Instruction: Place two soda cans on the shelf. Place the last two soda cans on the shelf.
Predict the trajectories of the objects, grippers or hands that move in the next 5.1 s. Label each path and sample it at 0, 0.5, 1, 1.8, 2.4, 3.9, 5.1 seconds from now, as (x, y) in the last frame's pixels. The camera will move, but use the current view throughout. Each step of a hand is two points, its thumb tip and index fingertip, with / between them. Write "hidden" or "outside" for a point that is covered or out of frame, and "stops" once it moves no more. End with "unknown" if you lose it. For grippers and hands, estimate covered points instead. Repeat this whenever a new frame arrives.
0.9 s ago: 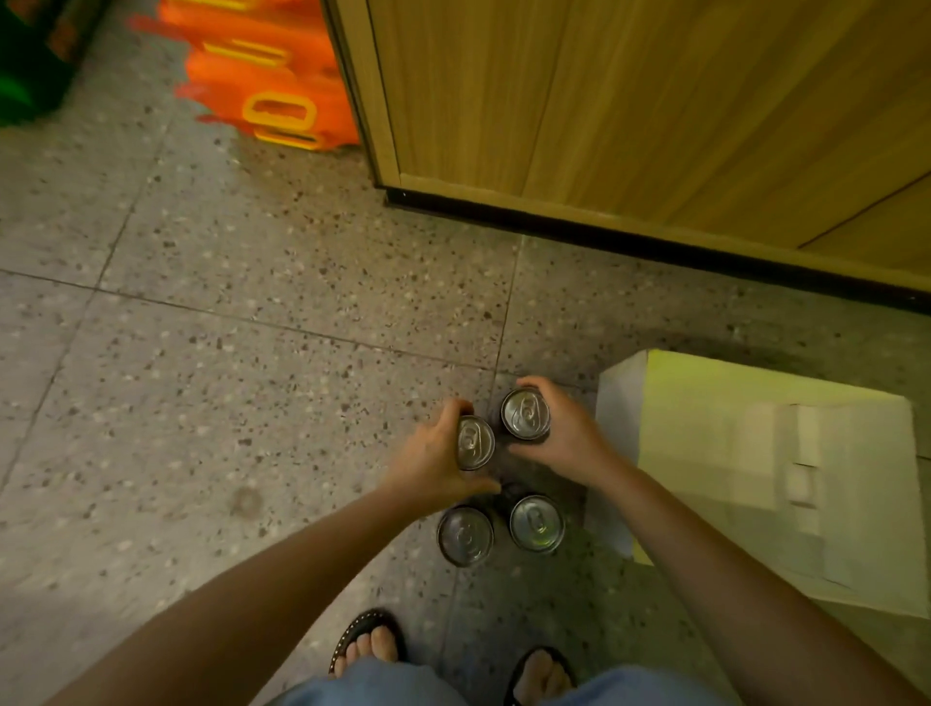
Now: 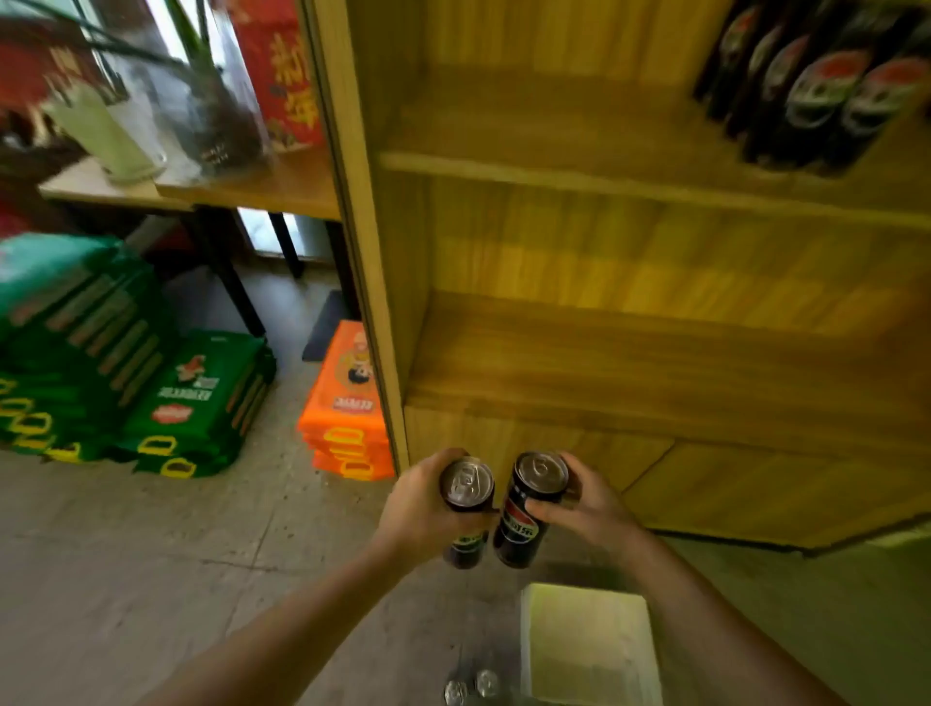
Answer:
black Pepsi can: (465, 509) (602, 188) (593, 114) (594, 129) (601, 121) (604, 67) (604, 67)
black Pepsi can: (529, 508) (667, 198) (653, 123) (649, 138) (655, 125) (656, 72) (656, 72)
left hand: (500, 515)/(483, 460) (708, 109)/(662, 33) (675, 36)/outside (626, 142)/(591, 102) (624, 132)/(593, 102) (549, 301)/(512, 200) outside/(458, 667)
right hand: (522, 503)/(533, 451) (745, 67)/(739, 43) (709, 9)/outside (645, 116)/(687, 83) (652, 126)/(680, 95) (590, 313)/(622, 221) (476, 699)/(476, 659)

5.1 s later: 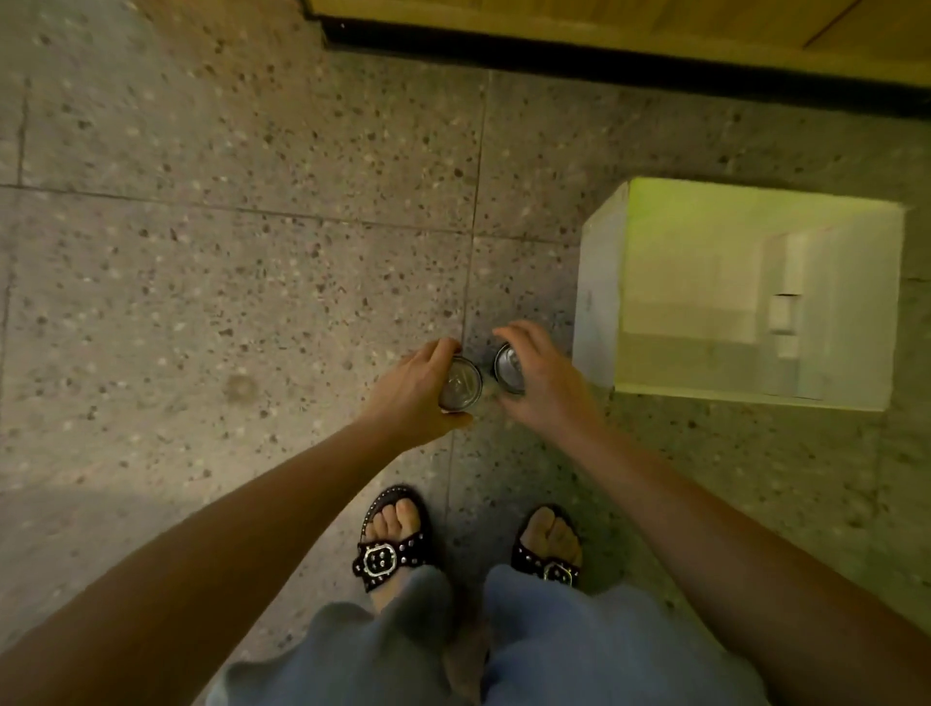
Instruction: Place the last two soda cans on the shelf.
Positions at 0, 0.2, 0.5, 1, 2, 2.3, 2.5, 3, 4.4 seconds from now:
black Pepsi can: (458, 384) (463, 375) (462, 341) hidden hidden hidden hidden hidden hidden
black Pepsi can: (509, 367) (513, 360) (554, 358) hidden hidden hidden hidden hidden hidden
left hand: (473, 423)/(458, 347) (477, 405)/(458, 347) (499, 394)/(452, 289) unknown
right hand: (495, 396)/(495, 333) (497, 383)/(503, 331) (516, 389)/(539, 306) unknown

